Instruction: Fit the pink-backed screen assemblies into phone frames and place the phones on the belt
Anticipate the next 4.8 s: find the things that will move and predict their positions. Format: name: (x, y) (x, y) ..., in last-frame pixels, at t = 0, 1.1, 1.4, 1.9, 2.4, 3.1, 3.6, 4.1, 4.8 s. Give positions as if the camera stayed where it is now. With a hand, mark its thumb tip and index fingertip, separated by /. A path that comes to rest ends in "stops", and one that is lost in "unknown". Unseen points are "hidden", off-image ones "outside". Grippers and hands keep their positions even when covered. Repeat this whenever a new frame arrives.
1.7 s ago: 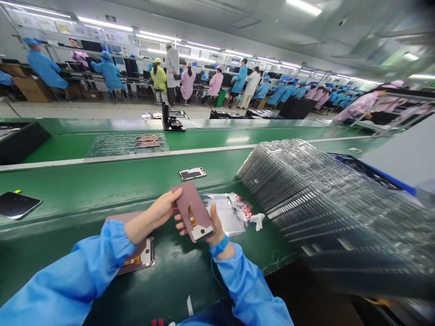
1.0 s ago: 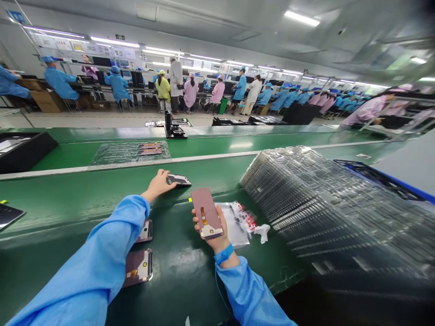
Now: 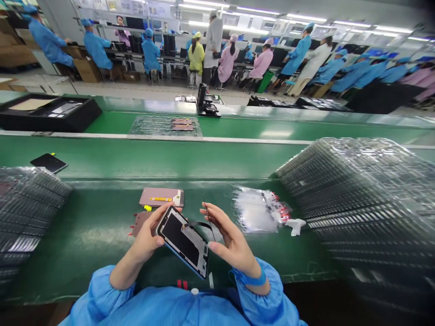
pink-backed screen assembly: (211, 226) (197, 225) (188, 230) (185, 233) (186, 234) (185, 234) (186, 235) (186, 233) (189, 209)
phone frame: (184, 241) (182, 239) (178, 237) (180, 237) (181, 237) (181, 237) (182, 238) (184, 236) (188, 211)
left hand: (138, 245)/(152, 205) (148, 243)/(155, 205) (156, 248)/(159, 208) (157, 252)/(160, 208) (158, 250)/(159, 208) (160, 249)/(159, 209) (160, 258)/(160, 210) (155, 245)/(158, 207) (153, 215)/(168, 223)
right hand: (190, 247)/(189, 212) (182, 257)/(177, 224) (174, 263)/(172, 227) (171, 269)/(168, 231) (169, 271)/(166, 232) (168, 270)/(165, 233) (169, 269)/(166, 234) (165, 272)/(166, 230) (187, 225)/(177, 225)

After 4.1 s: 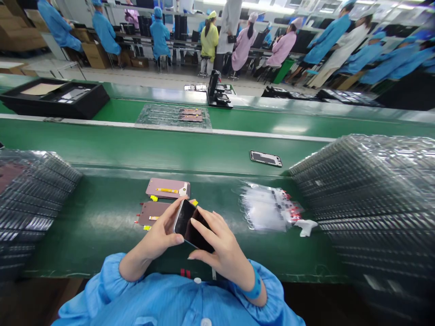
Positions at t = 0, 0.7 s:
pink-backed screen assembly: (193, 226) (197, 202)
phone frame: (192, 229) (197, 204)
left hand: (161, 236)/(165, 199) (160, 206)/(174, 215)
right hand: (170, 262)/(172, 221) (194, 218)/(183, 217)

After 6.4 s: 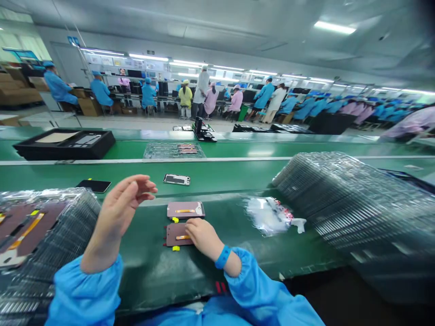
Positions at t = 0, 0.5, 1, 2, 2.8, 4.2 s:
pink-backed screen assembly: (186, 209) (178, 207) (211, 198) (197, 206) (190, 213) (190, 218)
phone frame: (177, 179) (167, 180) (152, 181) (178, 234) (179, 226) (185, 231)
left hand: (103, 188)/(115, 176) (145, 186)/(139, 172) (132, 183)/(126, 177) (148, 211)/(158, 198) (163, 225)/(159, 201) (168, 225)/(164, 201)
right hand: (168, 233)/(166, 233) (166, 216)/(162, 214) (197, 191)/(185, 196) (185, 225)/(180, 202) (177, 236)/(173, 209) (174, 249)/(172, 216)

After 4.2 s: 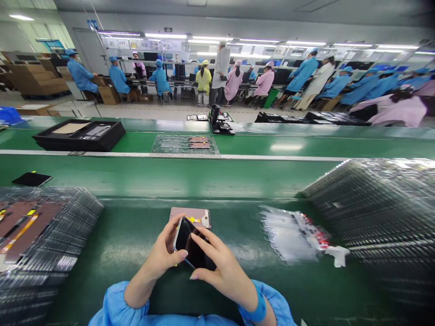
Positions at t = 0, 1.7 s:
pink-backed screen assembly: (194, 245) (185, 234)
phone frame: (190, 248) (185, 236)
left hand: (164, 256)/(164, 218) (146, 209)/(155, 211)
right hand: (171, 282)/(172, 238) (191, 247)/(175, 249)

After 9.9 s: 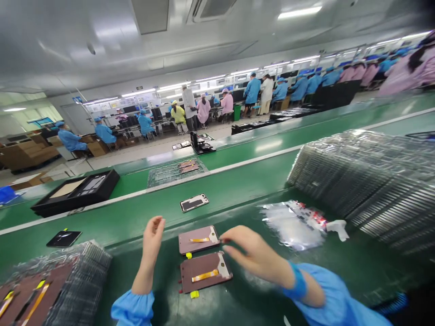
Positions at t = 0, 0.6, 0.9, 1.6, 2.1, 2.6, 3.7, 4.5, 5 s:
pink-backed screen assembly: (198, 239) (195, 239) (233, 229) (219, 245) (214, 266) (213, 268) (212, 271) (214, 273) (212, 275)
phone frame: (194, 203) (184, 204) (163, 214) (207, 270) (206, 265) (207, 267) (207, 270) stops
left hand: (140, 223)/(138, 220) (162, 215)/(156, 205) (136, 213)/(127, 208) (167, 273)/(170, 240) (187, 283)/(178, 240) (189, 284)/(179, 241) (191, 280)/(180, 241) (193, 293)/(179, 243) (182, 297)/(174, 247)

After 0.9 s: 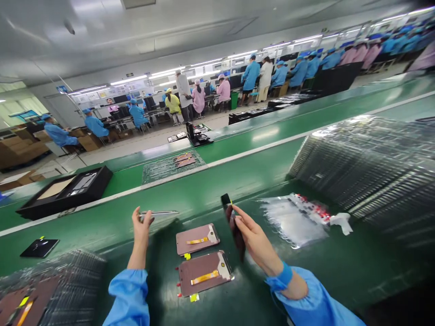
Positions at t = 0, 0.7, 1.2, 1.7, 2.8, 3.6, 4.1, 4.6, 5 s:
pink-backed screen assembly: (233, 226) (219, 246) (214, 270) (214, 271) (213, 275) (214, 277) (212, 280) (202, 268) (209, 238)
phone frame: (158, 215) (208, 281) (206, 274) (208, 276) (207, 278) (210, 281) (210, 282) (202, 270) (209, 240)
left hand: (130, 214)/(120, 208) (164, 286)/(166, 243) (186, 297)/(175, 245) (188, 299)/(176, 247) (191, 292)/(177, 246) (193, 308)/(176, 248) (181, 314)/(171, 252) (154, 251)/(166, 247) (193, 282)/(197, 279)
right hand: (218, 221)/(212, 212) (211, 280)/(198, 243) (202, 310)/(189, 263) (202, 318)/(188, 268) outside/(187, 270) outside/(187, 275) outside/(186, 280) (202, 277)/(194, 289) (208, 254)/(197, 252)

